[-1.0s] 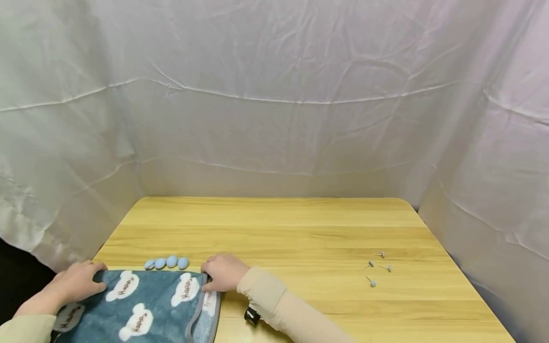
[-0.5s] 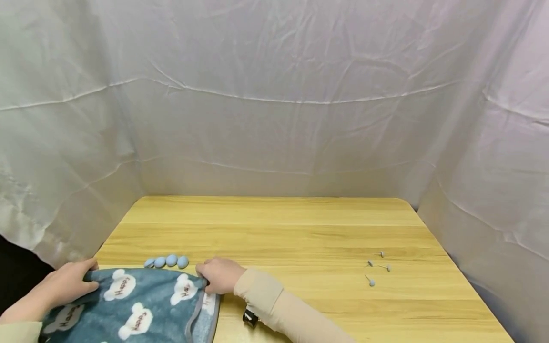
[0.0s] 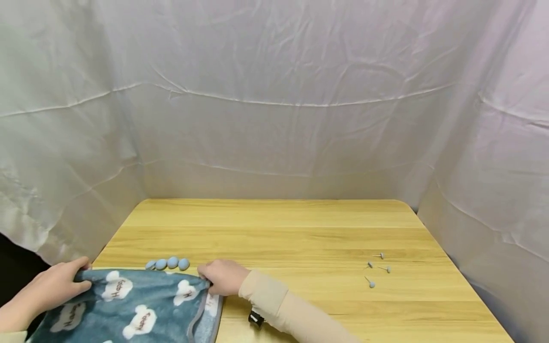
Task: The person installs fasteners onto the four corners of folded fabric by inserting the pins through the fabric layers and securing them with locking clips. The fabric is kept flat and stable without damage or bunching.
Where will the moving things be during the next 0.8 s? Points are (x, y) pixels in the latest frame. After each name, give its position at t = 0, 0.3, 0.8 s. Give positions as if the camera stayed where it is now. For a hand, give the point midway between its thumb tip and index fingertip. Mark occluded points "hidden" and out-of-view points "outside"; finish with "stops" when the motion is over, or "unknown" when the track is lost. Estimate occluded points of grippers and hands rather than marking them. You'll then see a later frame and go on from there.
blue bear-print folded fabric: (133, 309) (141, 308) (171, 304)
left hand: (93, 282) (98, 276) (126, 266)
right hand: (210, 286) (220, 281) (252, 271)

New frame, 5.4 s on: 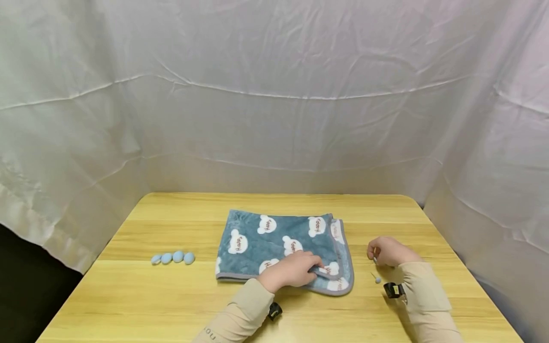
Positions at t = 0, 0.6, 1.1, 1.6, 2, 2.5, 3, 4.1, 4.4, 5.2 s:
pin with light blue head: (375, 259) (365, 251) (346, 240) (318, 237) (313, 237) (308, 238) (309, 240) hidden hidden hidden
left hand: (322, 272) (320, 251) (307, 229) (304, 225) (304, 224) (303, 225) (306, 225) (271, 235) (225, 239) (197, 260)
right hand: (379, 261) (368, 254) (346, 243) (319, 239) (314, 239) (310, 235) (308, 235) (312, 233) (313, 231) (315, 229)

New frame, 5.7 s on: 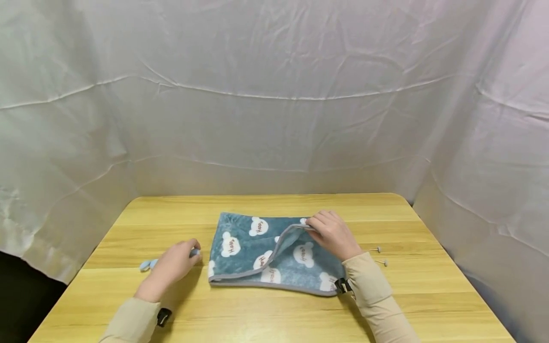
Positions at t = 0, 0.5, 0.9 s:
left hand: (203, 254) (235, 226) (256, 202)

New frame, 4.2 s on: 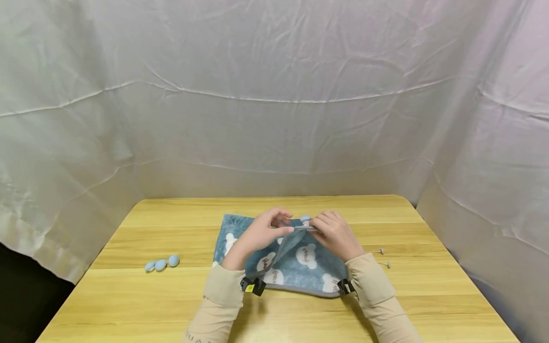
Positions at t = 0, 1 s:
right hand: (310, 230) (329, 220)

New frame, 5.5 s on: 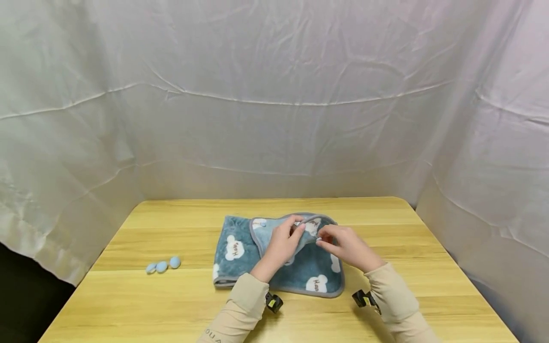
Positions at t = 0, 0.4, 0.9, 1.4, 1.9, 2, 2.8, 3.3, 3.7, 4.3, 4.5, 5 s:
light blue round locking clip: (175, 262) (175, 262) (175, 262) (175, 262) (175, 262) (175, 262) (175, 262) (175, 262) (175, 261) (176, 261) (177, 260) (190, 244)
left hand: (308, 223) (310, 225) (313, 228) (318, 237) (313, 237) (313, 239) (314, 246) (278, 249) (208, 249) (181, 259) (181, 261) (195, 244)
right hand: (318, 243) (317, 242) (317, 228) (315, 241) (318, 242) stops

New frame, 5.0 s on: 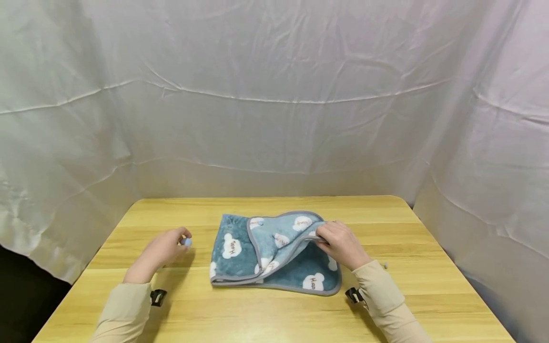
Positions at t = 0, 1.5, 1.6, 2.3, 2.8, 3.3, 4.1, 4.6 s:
light blue round locking clip: (186, 242) (299, 214) (301, 216) (308, 222) (311, 227) (312, 227) (311, 228) hidden
left hand: (192, 242) (301, 210) (304, 211) (312, 219) (313, 223) (312, 224) (313, 240) (311, 230)

